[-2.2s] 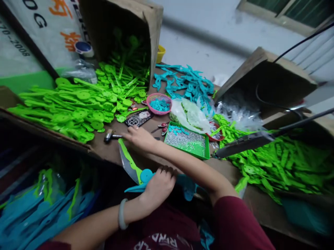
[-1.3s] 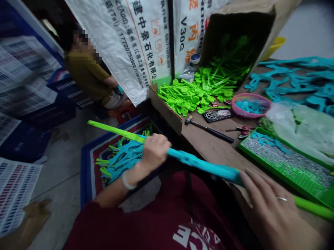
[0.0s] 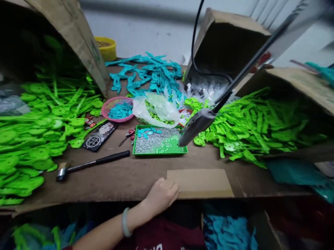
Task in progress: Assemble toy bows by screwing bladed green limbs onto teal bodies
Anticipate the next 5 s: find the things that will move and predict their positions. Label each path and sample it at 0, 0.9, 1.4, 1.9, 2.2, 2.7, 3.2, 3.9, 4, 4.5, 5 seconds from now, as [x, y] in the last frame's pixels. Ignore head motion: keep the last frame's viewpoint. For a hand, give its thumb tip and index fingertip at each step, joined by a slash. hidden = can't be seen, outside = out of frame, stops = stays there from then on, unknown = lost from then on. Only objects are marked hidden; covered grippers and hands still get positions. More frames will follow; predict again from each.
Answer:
teal bow body shell with wires: hidden hidden hidden outside outside outside [198, 237] [179, 187] [179, 183] [174, 174] [172, 178]
left hand: [178, 188]/[174, 191] [177, 189]/[174, 192] [176, 188]/[172, 188] [176, 188]/[173, 182] [179, 191]/[177, 184] [237, 205]/[249, 225] [197, 212]/[198, 205] [146, 170]/[145, 160] [123, 168]/[121, 159] [169, 203]/[165, 217] [150, 182]/[152, 171]

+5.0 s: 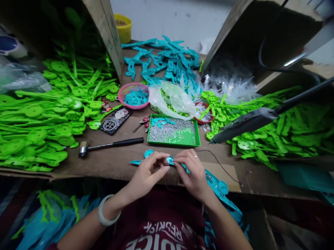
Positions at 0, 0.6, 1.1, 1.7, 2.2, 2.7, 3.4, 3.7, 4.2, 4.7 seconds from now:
green bow limb with round hub: hidden hidden hidden [125, 124] [138, 151] [155, 163] [163, 166] [163, 169] [165, 170] [157, 168]
left hand: [168, 168]/[170, 158] [106, 135]/[110, 151] [44, 88]/[38, 83] [113, 128]/[119, 126] [143, 156]/[146, 144] [162, 180]/[163, 161] [160, 169]/[169, 164] [163, 170]/[170, 163] [165, 172]/[169, 163] [159, 170]/[164, 163]
right hand: [176, 164]/[171, 165] [159, 175]/[154, 173] unknown

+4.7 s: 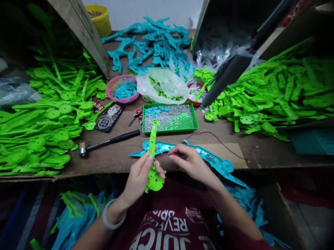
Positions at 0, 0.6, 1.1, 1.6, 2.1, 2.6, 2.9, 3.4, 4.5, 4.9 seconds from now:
teal bow body shell with wires: [189, 150] [187, 157] [194, 153] stops
green bow limb with round hub: [152, 156] [145, 144] [157, 161] [157, 154] [159, 153] [158, 152] [162, 152] [159, 155] [162, 157] [165, 160]
left hand: [153, 158]/[160, 151] [145, 154]/[151, 142] [160, 162]/[164, 143] [156, 162]/[160, 146] [158, 162]/[157, 150] [159, 161]/[158, 146] [161, 164]/[160, 149] [158, 165]/[159, 150] [161, 166]/[168, 156] [164, 168]/[172, 161]
right hand: [169, 155]/[169, 157] [164, 157]/[160, 156] [163, 150]/[165, 151] [159, 154]/[164, 153] [160, 155]/[167, 156] [162, 154]/[157, 154] [164, 155]/[162, 157] [162, 156]/[163, 154] [168, 161]/[163, 161] [169, 162]/[166, 163]

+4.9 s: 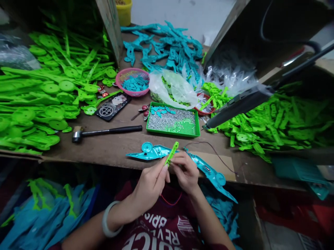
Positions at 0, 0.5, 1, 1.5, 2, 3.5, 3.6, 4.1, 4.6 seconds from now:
teal bow body shell with wires: [189, 157] [189, 157] [196, 160] [198, 164] [194, 159] [190, 156] stops
green bow limb with round hub: [168, 160] [163, 165] [144, 174] [137, 157] [137, 153] [128, 149] [129, 149] [132, 152] [134, 151]
left hand: [167, 167]/[175, 163] [164, 162]/[169, 171] [146, 151]/[151, 160] [134, 140]/[140, 144] [131, 137]/[138, 139] [121, 145]/[129, 147] [123, 146]/[131, 147] [127, 150]/[136, 149] [143, 151]/[143, 151]
right hand: [172, 163]/[170, 163] [167, 162]/[174, 164] [192, 168]/[190, 164] [173, 160]/[171, 148] [211, 154]/[210, 146] [159, 164]/[156, 153] [150, 164]/[148, 153] [149, 159]/[150, 162] [151, 156]/[154, 157]

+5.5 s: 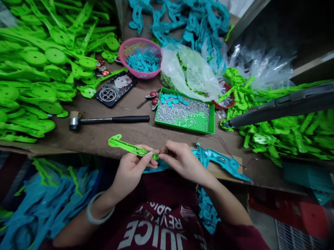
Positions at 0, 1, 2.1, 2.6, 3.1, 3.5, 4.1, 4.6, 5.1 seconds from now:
green bow limb with round hub: [140, 151] [145, 147] [140, 150] [139, 155] [139, 154] [137, 153] [134, 144] [140, 143] [139, 142]
left hand: [154, 153]/[154, 152] [159, 161]/[158, 151] [156, 159]/[151, 152] [156, 161]/[154, 157] [154, 161]/[152, 159] [152, 158]/[145, 155] [141, 151]/[134, 144] [137, 148]/[131, 142] [135, 149]/[143, 141]
right hand: [159, 156]/[163, 159] [164, 156]/[164, 161] [160, 154]/[162, 158] [159, 158]/[161, 161] [158, 157]/[160, 161] [163, 152]/[162, 154] [166, 149]/[164, 151] [166, 152]/[164, 154] [161, 159]/[157, 156]

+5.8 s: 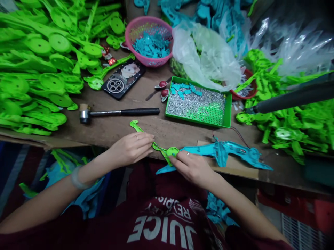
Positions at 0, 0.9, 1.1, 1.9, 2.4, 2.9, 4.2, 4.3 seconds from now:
teal bow body shell with wires: [221, 151] [224, 152] [224, 152] [224, 152] [227, 158] [227, 158] [218, 156] [218, 156]
green bow limb with round hub: [154, 144] [156, 147] [155, 146] [159, 147] [160, 141] [163, 138] stops
left hand: [150, 149]/[156, 147] [165, 161]/[165, 154] [168, 157]/[169, 153] [179, 166]/[176, 155] [178, 161]/[178, 151] [176, 158]/[183, 152] [180, 155]/[183, 152] [180, 155]/[183, 152]
right hand: [176, 163]/[169, 158] [177, 153]/[178, 154] [176, 153]/[176, 153] [181, 157]/[181, 159] [184, 152]/[183, 155] [191, 153]/[186, 153] [198, 152]/[188, 147] [199, 152]/[189, 147]

